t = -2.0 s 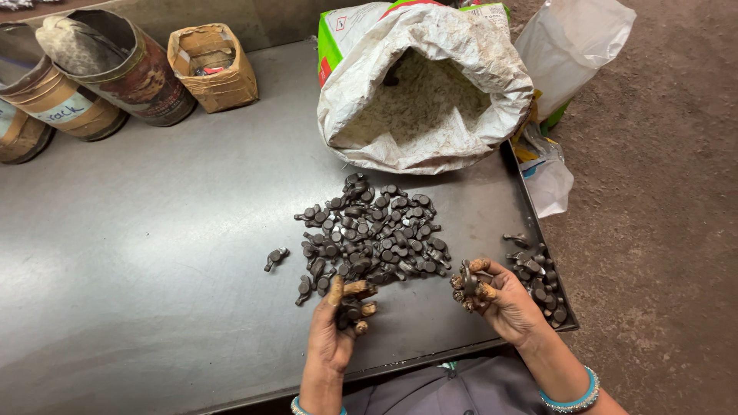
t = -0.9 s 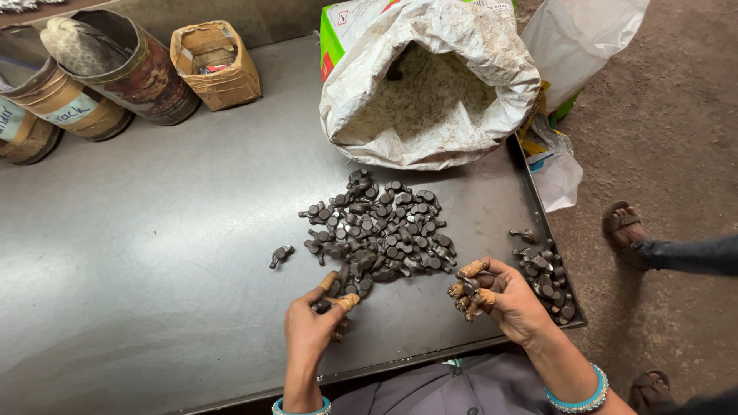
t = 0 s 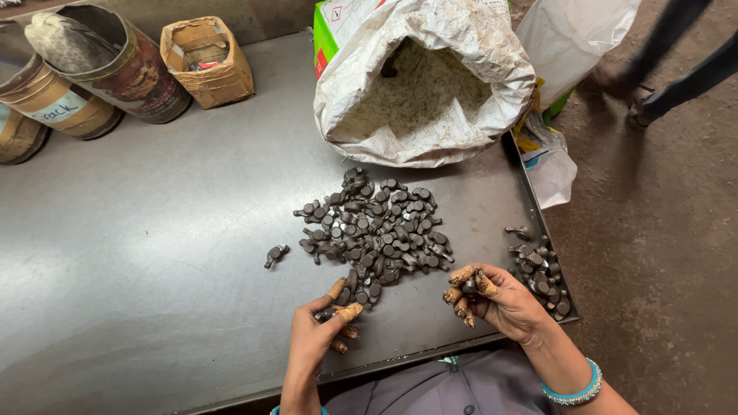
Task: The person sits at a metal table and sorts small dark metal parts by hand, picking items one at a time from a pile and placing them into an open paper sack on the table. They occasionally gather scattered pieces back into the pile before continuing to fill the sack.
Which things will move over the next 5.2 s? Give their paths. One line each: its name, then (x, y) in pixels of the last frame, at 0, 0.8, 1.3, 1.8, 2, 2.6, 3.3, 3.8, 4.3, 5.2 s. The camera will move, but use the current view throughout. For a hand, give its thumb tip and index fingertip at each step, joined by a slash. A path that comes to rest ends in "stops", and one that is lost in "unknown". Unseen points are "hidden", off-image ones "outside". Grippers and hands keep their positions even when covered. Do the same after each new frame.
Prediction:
handful of dark metal parts: (325, 315) (384, 314) (411, 334) (415, 329) (417, 329) (418, 300) (408, 61) stops
small dark metal part: hidden (425, 271) (444, 285) (440, 289) (443, 291) hidden hidden hidden hidden hidden
small dark metal part: hidden hidden hidden hidden hidden hidden (432, 273) (426, 292) (431, 298) hidden
left hand: (354, 310)/(345, 287) (378, 285)/(393, 292) (419, 307)/(426, 303) (417, 298)/(427, 305) (417, 296)/(429, 307) (413, 266)/(433, 284) (409, 258)/(410, 244) (412, 295)/(411, 285) (411, 290)/(421, 292) (344, 310)/(331, 295)
right hand: (483, 279)/(457, 279) (438, 280)/(426, 262) (460, 279)/(455, 265) (452, 282)/(440, 270) (452, 282)/(441, 272) (452, 279)/(449, 260) (446, 284)/(462, 263) (443, 297)/(441, 277) (443, 291)/(438, 282) (451, 282)/(452, 265)

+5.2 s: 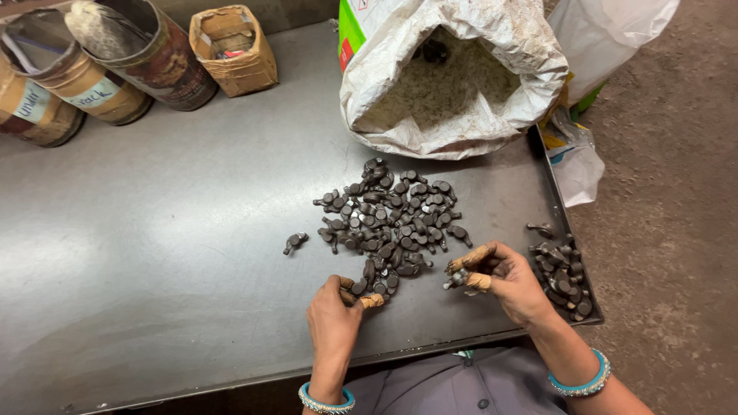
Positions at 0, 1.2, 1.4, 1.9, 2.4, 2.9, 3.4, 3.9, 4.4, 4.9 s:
handful of dark metal parts: (349, 299) (411, 311) (409, 311) (383, 303) (406, 302) (401, 300) (415, 292) (422, 304) (422, 313) (429, 307)
left hand: (358, 300)/(347, 286) (417, 283)/(435, 300) (403, 278)/(421, 288) (413, 304)/(406, 299) (419, 303)/(406, 290) (429, 302)/(418, 297) (440, 285)/(439, 274) (428, 278)/(429, 274) (425, 283)/(428, 277) (425, 284)/(429, 285)
right hand: (468, 278)/(469, 261) (469, 279)/(457, 276) (448, 282)/(436, 263) (473, 291)/(473, 262) (470, 279)/(472, 256) (478, 278)/(473, 265) (478, 296)/(473, 275) (460, 301)/(459, 275) (467, 296)/(466, 271) (468, 291)/(455, 268)

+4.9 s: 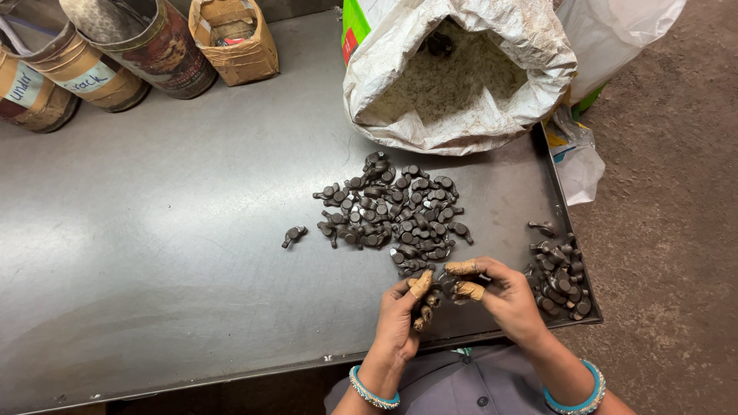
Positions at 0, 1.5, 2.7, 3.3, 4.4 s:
handful of dark metal parts: (427, 303) (381, 298) (374, 289) (379, 286) (424, 315)
left hand: (424, 281)/(427, 282) (377, 276)/(384, 271) (394, 282)/(390, 255) (403, 280)/(398, 255) (425, 277)/(442, 286)
right hand: (466, 288)/(455, 265) (458, 278)/(457, 255) (579, 283)/(583, 264) (483, 270)/(479, 239) (466, 270)/(459, 265)

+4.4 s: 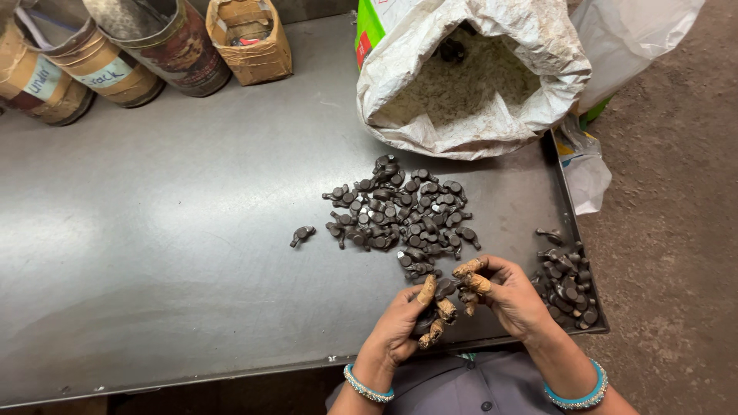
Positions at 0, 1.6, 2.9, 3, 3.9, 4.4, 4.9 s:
handful of dark metal parts: (428, 319) (461, 73) hidden hidden hidden hidden hidden
small dark metal part: hidden hidden (563, 228) (542, 211) stops
small dark metal part: hidden hidden hidden hidden (464, 292) (452, 282) (448, 285)
left hand: (430, 282)/(447, 291) (452, 22)/outside (363, 257)/(342, 179) (365, 259)/(340, 182) (416, 281)/(409, 257) (436, 293)/(432, 278) (435, 295)/(430, 282)
right hand: (471, 275)/(464, 270) (506, 215)/(510, 205) (543, 219)/(559, 205) (494, 254)/(503, 238) (461, 295)/(467, 275) (464, 264)/(444, 266) (458, 274)/(444, 271)

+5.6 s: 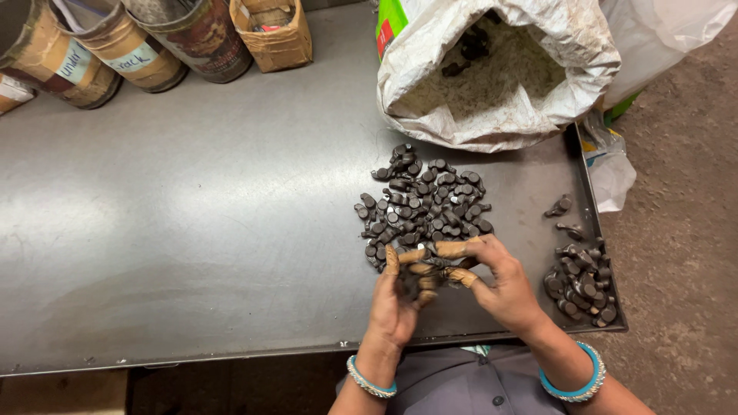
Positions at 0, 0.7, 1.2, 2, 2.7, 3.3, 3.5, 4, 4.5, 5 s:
handful of dark metal parts: hidden (412, 283) (415, 277) (427, 298) (414, 287) (422, 273) (429, 295) (439, 311) (434, 311) (382, 288)
left hand: (388, 256)/(416, 256) (425, 283)/(420, 247) (426, 281)/(417, 257) (418, 271)/(438, 280) (431, 295)/(423, 259) (440, 273)/(429, 251) (464, 298)/(443, 276) (453, 287)/(452, 282) (429, 269)/(449, 281) (374, 258)/(379, 259)
right hand: (456, 277)/(447, 253) (458, 313)/(450, 293) (468, 285)/(470, 264) (480, 280)/(469, 270) (462, 292)/(465, 270) (500, 277)/(501, 260) (498, 279)/(501, 264) (487, 275)/(478, 264) (471, 288)/(465, 284) (452, 296)/(443, 281)

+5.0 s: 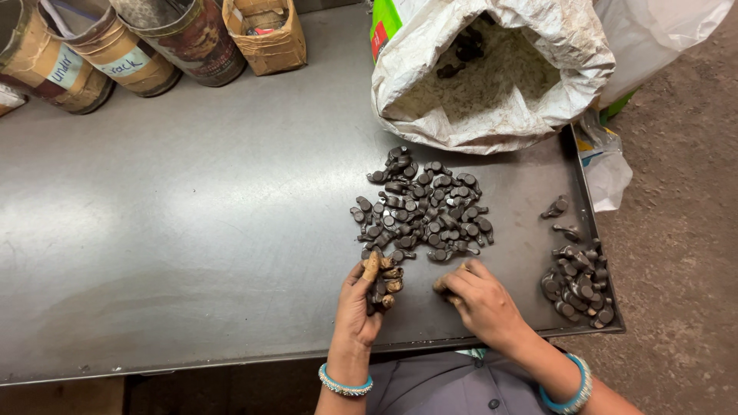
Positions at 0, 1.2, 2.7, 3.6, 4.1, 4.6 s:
handful of dark metal parts: (379, 290) (435, 315) (358, 292) (445, 319) (448, 320) (421, 314)
left hand: (371, 261)/(377, 261) (440, 285)/(449, 284) (381, 282)/(377, 268) (452, 287)/(459, 294) (448, 281)/(467, 295) (411, 276)/(435, 293)
right hand: (450, 298)/(440, 283) (478, 276)/(470, 257) (496, 271)/(490, 251) (483, 281)/(471, 265) (482, 276)/(472, 272) (470, 269)/(447, 247)

